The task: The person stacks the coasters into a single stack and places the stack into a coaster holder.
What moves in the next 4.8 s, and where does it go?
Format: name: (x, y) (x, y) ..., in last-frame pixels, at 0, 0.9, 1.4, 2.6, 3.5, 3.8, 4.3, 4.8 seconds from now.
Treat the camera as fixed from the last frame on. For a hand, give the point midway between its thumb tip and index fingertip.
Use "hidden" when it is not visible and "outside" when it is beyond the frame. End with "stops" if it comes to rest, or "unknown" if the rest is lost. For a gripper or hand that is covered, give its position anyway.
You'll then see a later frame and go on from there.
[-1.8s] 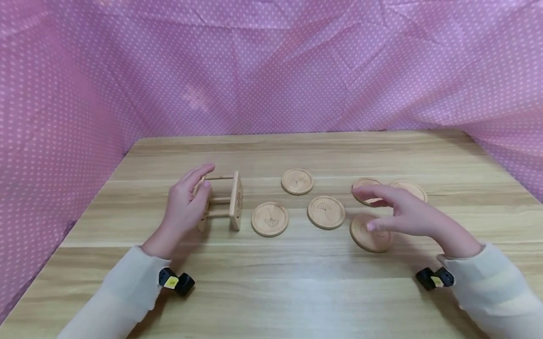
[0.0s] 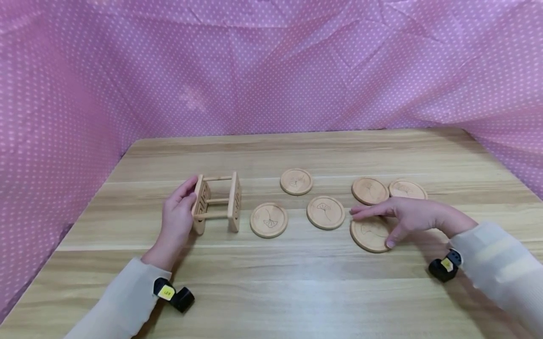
round wooden coaster: (371, 233) (371, 233) (370, 231) (367, 222) (342, 208) (333, 206) (329, 208) (327, 210)
right hand: (366, 232) (363, 234) (363, 232) (360, 222) (334, 207) (327, 205) (321, 206) (319, 208)

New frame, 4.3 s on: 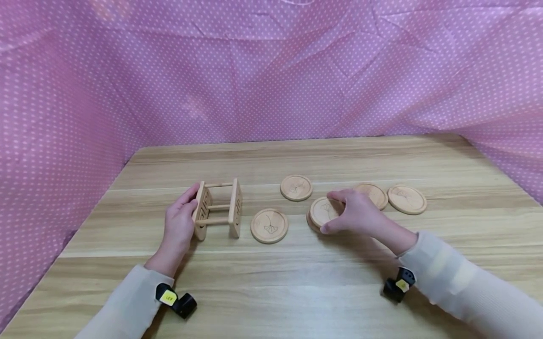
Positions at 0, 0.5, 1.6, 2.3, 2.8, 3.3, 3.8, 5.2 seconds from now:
right hand: (321, 211) (319, 213) (319, 213) (334, 197) (363, 186) (391, 183) (400, 189) unknown

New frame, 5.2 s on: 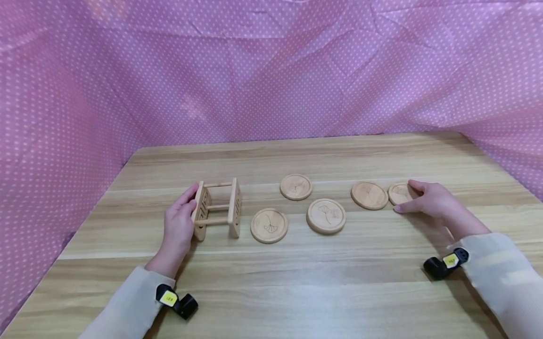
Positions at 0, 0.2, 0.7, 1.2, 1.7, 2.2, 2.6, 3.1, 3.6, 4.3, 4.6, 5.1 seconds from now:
round wooden coaster: hidden (408, 196) (407, 196) (406, 193) (400, 187) (381, 188) (366, 194) (356, 199) (344, 205) (334, 209) (332, 209) (329, 211)

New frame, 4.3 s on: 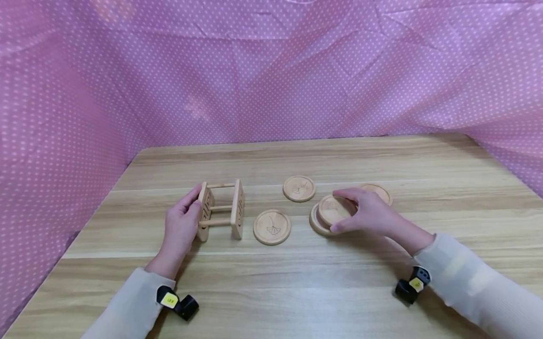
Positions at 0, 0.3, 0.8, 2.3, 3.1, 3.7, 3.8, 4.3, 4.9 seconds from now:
right hand: (329, 209) (327, 210) (324, 211) (329, 203) (347, 190) (359, 185) (361, 185) (367, 187) (365, 193)

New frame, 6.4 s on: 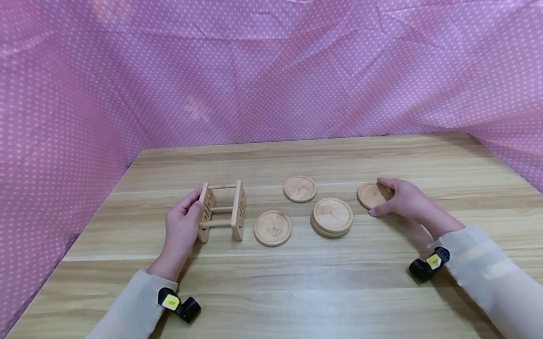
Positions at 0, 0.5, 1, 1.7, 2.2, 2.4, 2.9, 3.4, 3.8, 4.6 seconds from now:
darker round wooden coaster: (375, 196) (375, 195) (375, 194) (369, 194) (358, 194) (355, 196) (343, 204) (334, 209) stops
right hand: (368, 195) (369, 193) (368, 193) (362, 193) (352, 194) (348, 198) (337, 205) (330, 210) (327, 210) (325, 212)

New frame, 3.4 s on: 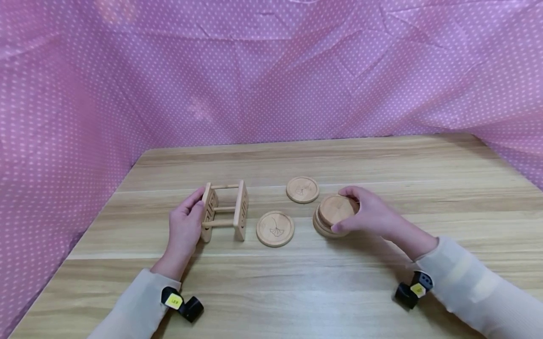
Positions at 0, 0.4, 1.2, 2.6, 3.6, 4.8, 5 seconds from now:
right hand: (332, 210) (330, 211) (328, 212) (318, 170) (305, 175) (303, 187) (301, 188)

